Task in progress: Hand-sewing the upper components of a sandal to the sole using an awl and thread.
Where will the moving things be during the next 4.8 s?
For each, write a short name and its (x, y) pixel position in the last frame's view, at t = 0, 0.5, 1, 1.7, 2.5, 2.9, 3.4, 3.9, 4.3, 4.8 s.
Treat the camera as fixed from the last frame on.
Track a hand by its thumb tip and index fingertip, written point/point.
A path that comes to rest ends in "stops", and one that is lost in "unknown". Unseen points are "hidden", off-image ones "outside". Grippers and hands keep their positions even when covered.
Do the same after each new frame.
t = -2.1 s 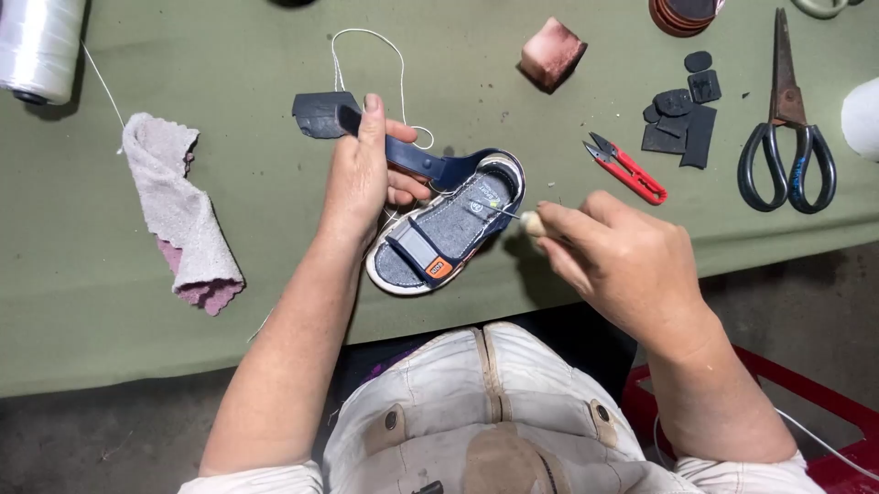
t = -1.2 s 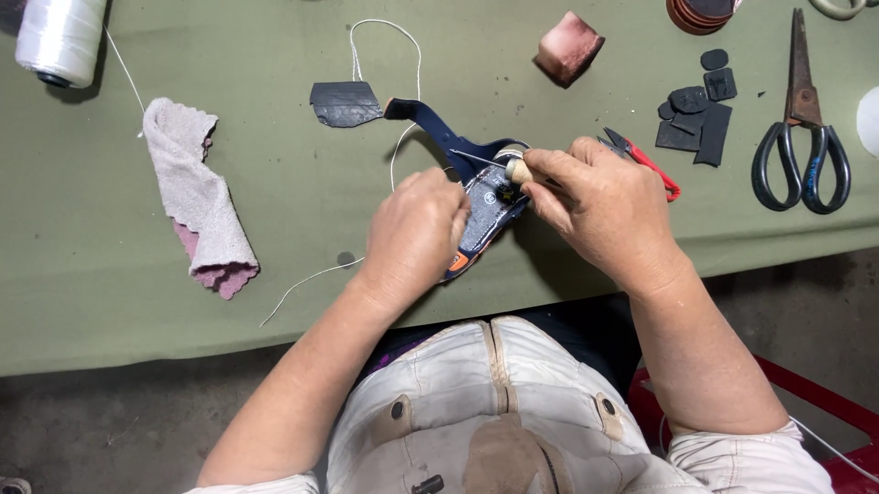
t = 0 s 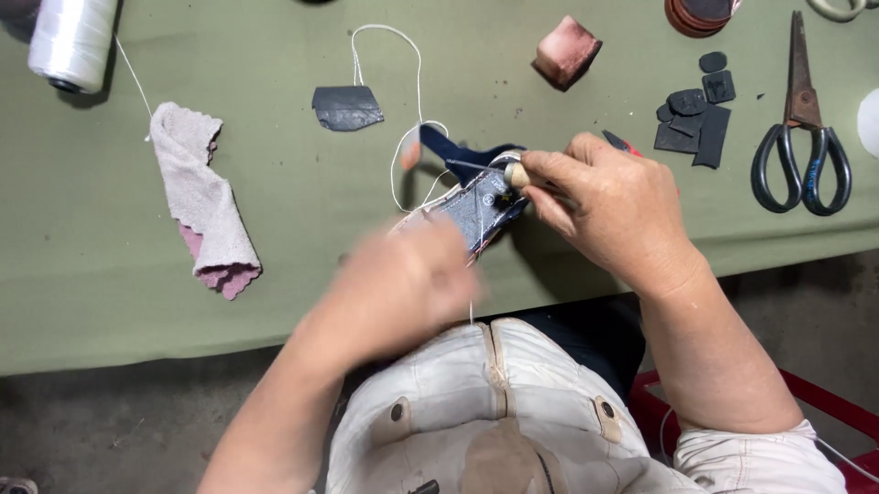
blue and grey child's sandal: (470, 213) (462, 219) (461, 217) (486, 223) (493, 211) (492, 208) (491, 205) (491, 203) (489, 203) (481, 209)
wooden-handled awl: (515, 174) (518, 200) (511, 193) (541, 227) (531, 237) (530, 236) (531, 226) (528, 228) (519, 220) (535, 231)
left hand: (466, 277)/(446, 274) (439, 139)/(409, 171) (449, 147)/(429, 190) (467, 228)/(443, 200) (469, 212)/(446, 201) (465, 206)/(450, 204) (460, 205)/(448, 199) (454, 203)/(449, 191) (455, 205)/(447, 193) (456, 207)/(436, 171)
right hand: (526, 180)/(532, 167) (538, 203)/(539, 200) (534, 190)/(535, 201) (547, 239)/(545, 214) (528, 250)/(535, 221) (527, 250)/(536, 224) (529, 242)/(537, 215) (541, 226)/(530, 225) (521, 236)/(527, 205) (517, 243)/(534, 216)

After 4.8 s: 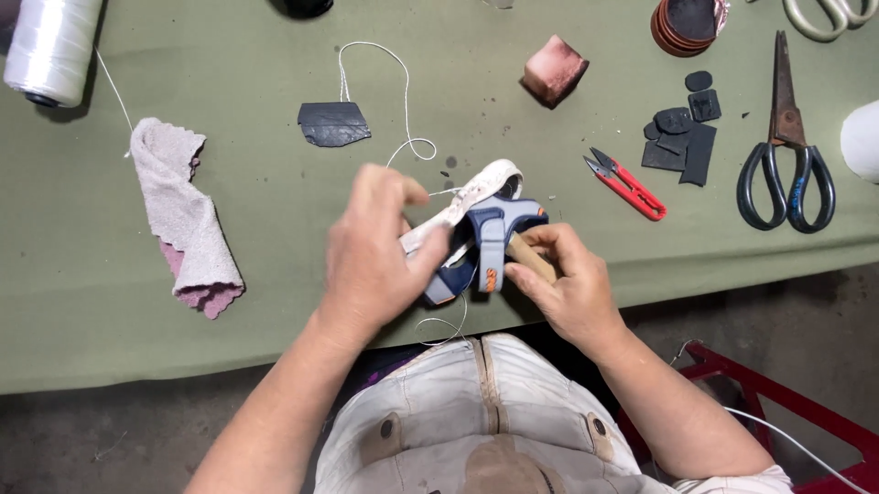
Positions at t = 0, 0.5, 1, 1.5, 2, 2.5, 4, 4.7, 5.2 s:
blue and grey child's sandal: (470, 233) (460, 249) (459, 250) (456, 250) (462, 252) (451, 272) (470, 261) (468, 270) (470, 270)
white sewing thread: (409, 141) (407, 143) (410, 143) (407, 141) (406, 139) (408, 141) (424, 151) (433, 180) (435, 180)
left hand: (444, 233)/(424, 196) (441, 206)/(446, 208) (437, 205)/(439, 206) (438, 210)/(442, 210) (445, 210)/(448, 208) (459, 208)/(453, 212) (481, 206)/(479, 210) (464, 241)/(459, 248) (461, 230)/(462, 234)
right hand: (506, 266)/(524, 239) (519, 259)/(519, 242) (521, 260)/(517, 246) (508, 274)/(533, 248) (526, 244)/(541, 206) (457, 209)/(461, 212) (499, 211)/(512, 217) (490, 197)/(503, 212) (489, 195)/(503, 213)

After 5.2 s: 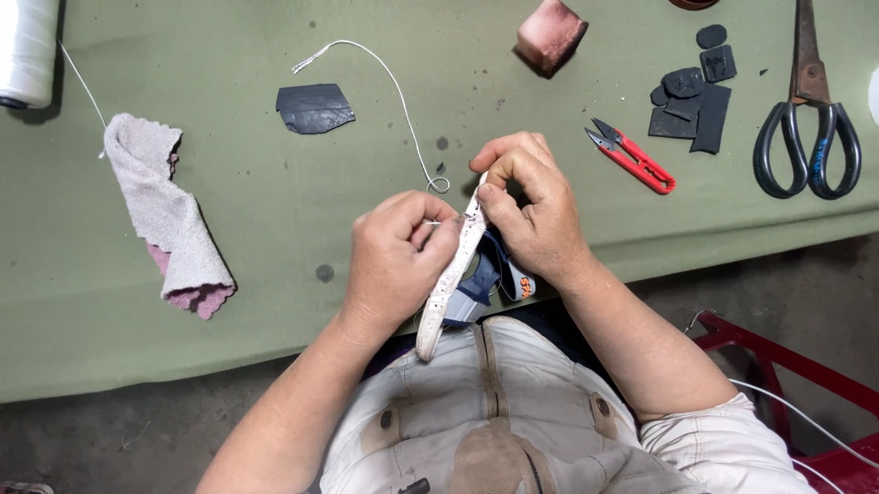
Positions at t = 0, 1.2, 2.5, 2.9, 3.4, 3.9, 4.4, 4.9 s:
white sewing thread: (424, 167) (416, 131) (423, 175) (427, 177) (417, 159) (419, 166) (421, 170) (411, 153)
left hand: (453, 221)/(454, 226) (463, 191)/(461, 201) (466, 222)/(446, 234) (468, 226)/(441, 233) (461, 207)/(434, 219) (467, 205)/(485, 198) (462, 198)/(472, 196) (441, 197)/(455, 193)
right hand: (480, 183)/(496, 201) (488, 176)/(499, 193) (489, 172)/(500, 192) (494, 174)/(502, 193) (488, 170)/(496, 187) (470, 172)/(479, 186) (475, 170)/(482, 179) (513, 252)/(510, 238)

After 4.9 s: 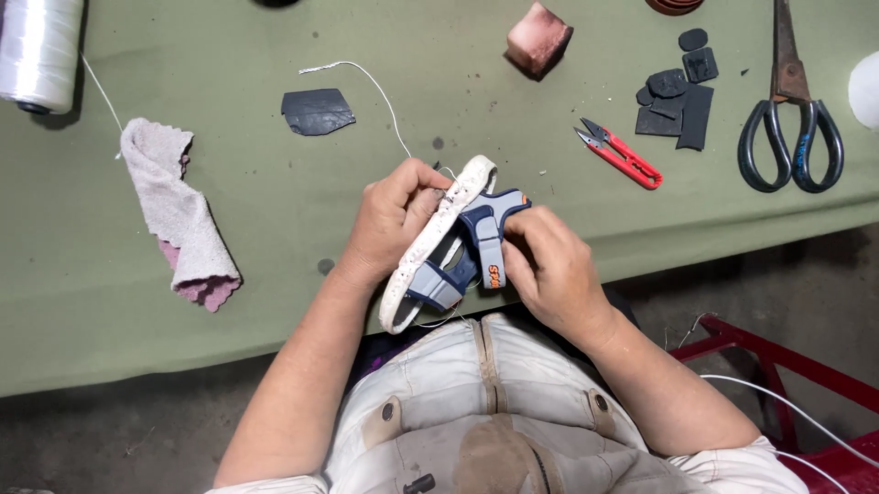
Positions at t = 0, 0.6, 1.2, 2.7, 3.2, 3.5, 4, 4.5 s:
blue and grey child's sandal: (450, 247) (427, 235) (432, 241) (452, 233) (451, 233) (447, 231) (448, 230) (438, 216)
wooden-handled awl: (516, 243) (487, 236) (507, 306) (489, 286) (480, 254) (478, 272) (474, 257) (479, 282)
left hand: (435, 190)/(448, 185) (429, 191)/(440, 181) (434, 206)/(443, 196) (422, 219)/(430, 199) (420, 219)/(428, 193) (416, 216)/(426, 188) (415, 218)/(419, 185) (391, 202)/(369, 144)
right hand: (504, 241)/(501, 229) (465, 237)/(477, 238) (444, 239)/(458, 253) (475, 257)/(458, 244) (472, 259)/(470, 231) (474, 253)/(467, 230) (467, 265)/(464, 227) (476, 256)/(452, 228)

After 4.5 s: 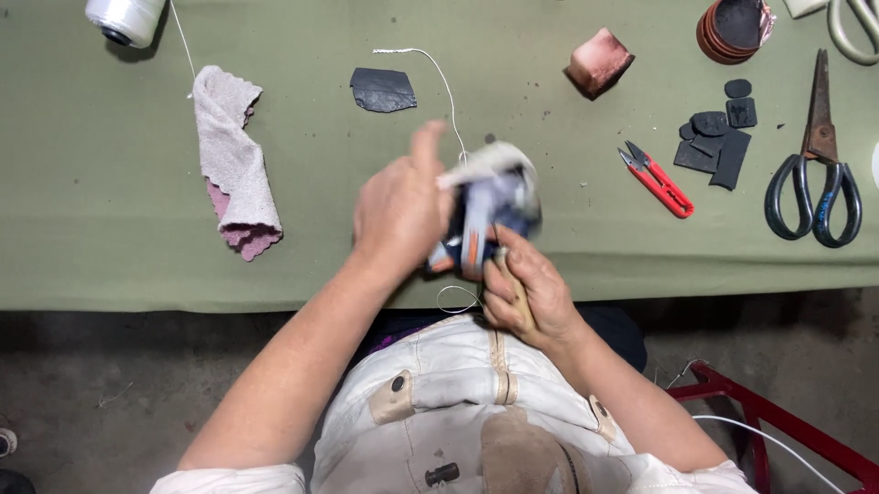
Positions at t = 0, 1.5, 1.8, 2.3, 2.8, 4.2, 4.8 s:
blue and grey child's sandal: (483, 209) (448, 208) (457, 201) (464, 205) (457, 202) (450, 208) (448, 207)
wooden-handled awl: (510, 279) (529, 200) (529, 194) (517, 187) (522, 187) (505, 112) (504, 116)
white sewing thread: (459, 140) (455, 127) (459, 121) (459, 119) (462, 123) (463, 118) (458, 115)
left hand: (442, 187)/(433, 130) (440, 126)/(398, 158) (442, 168)/(459, 154) (460, 181)/(463, 173) (453, 174)/(447, 169) (460, 173)/(454, 169) (467, 170)/(454, 168)
right hand: (510, 254)/(492, 224) (534, 199)/(527, 201) (533, 193)/(528, 190) (518, 190)/(514, 180) (513, 207)/(519, 176) (472, 167)/(467, 147) (473, 180)/(483, 183)

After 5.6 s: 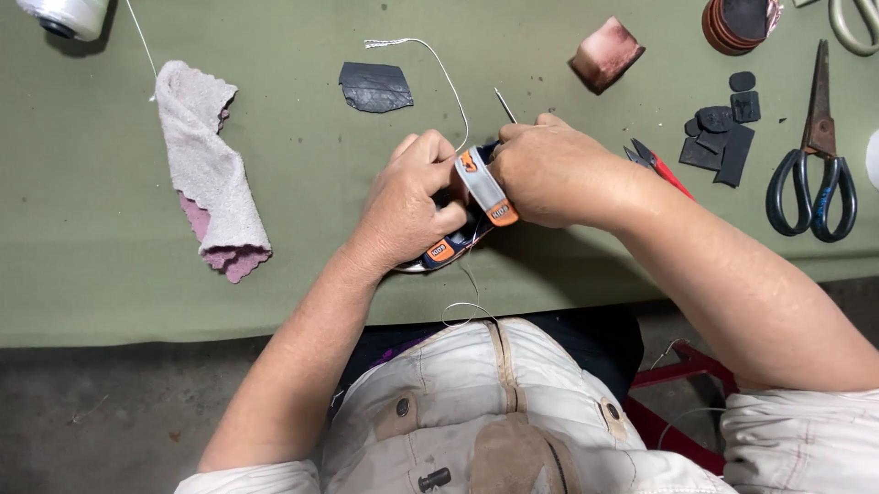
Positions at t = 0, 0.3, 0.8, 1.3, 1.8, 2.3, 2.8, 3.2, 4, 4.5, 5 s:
wooden-handled awl: (511, 115) (513, 121) (520, 117) (518, 117) (525, 124) (524, 117) (518, 113) (519, 127) (514, 110) (537, 133) (520, 109)
white sewing thread: (466, 130) (465, 133) (462, 129) (453, 100) (462, 108) (467, 126) (461, 113) (455, 115) (459, 118) (458, 103) (459, 105)
left hand: (458, 205)/(455, 191) (456, 205)/(451, 196) (465, 200)/(461, 191) (451, 192)/(469, 160) (455, 190)/(485, 160) (471, 197)/(470, 187) (460, 163)/(479, 165) (459, 178)/(482, 163) (482, 204)/(468, 187) (460, 184)/(494, 172) (485, 206)/(490, 171)
right hand: (514, 189)/(521, 204) (512, 193)/(520, 201) (522, 194)/(513, 176) (497, 196)/(469, 197) (506, 198)/(505, 201) (505, 176)/(506, 183) (517, 190)/(493, 189) (512, 225)/(514, 219) (522, 174)/(502, 166) (509, 214)/(492, 198) (496, 169)/(500, 168)

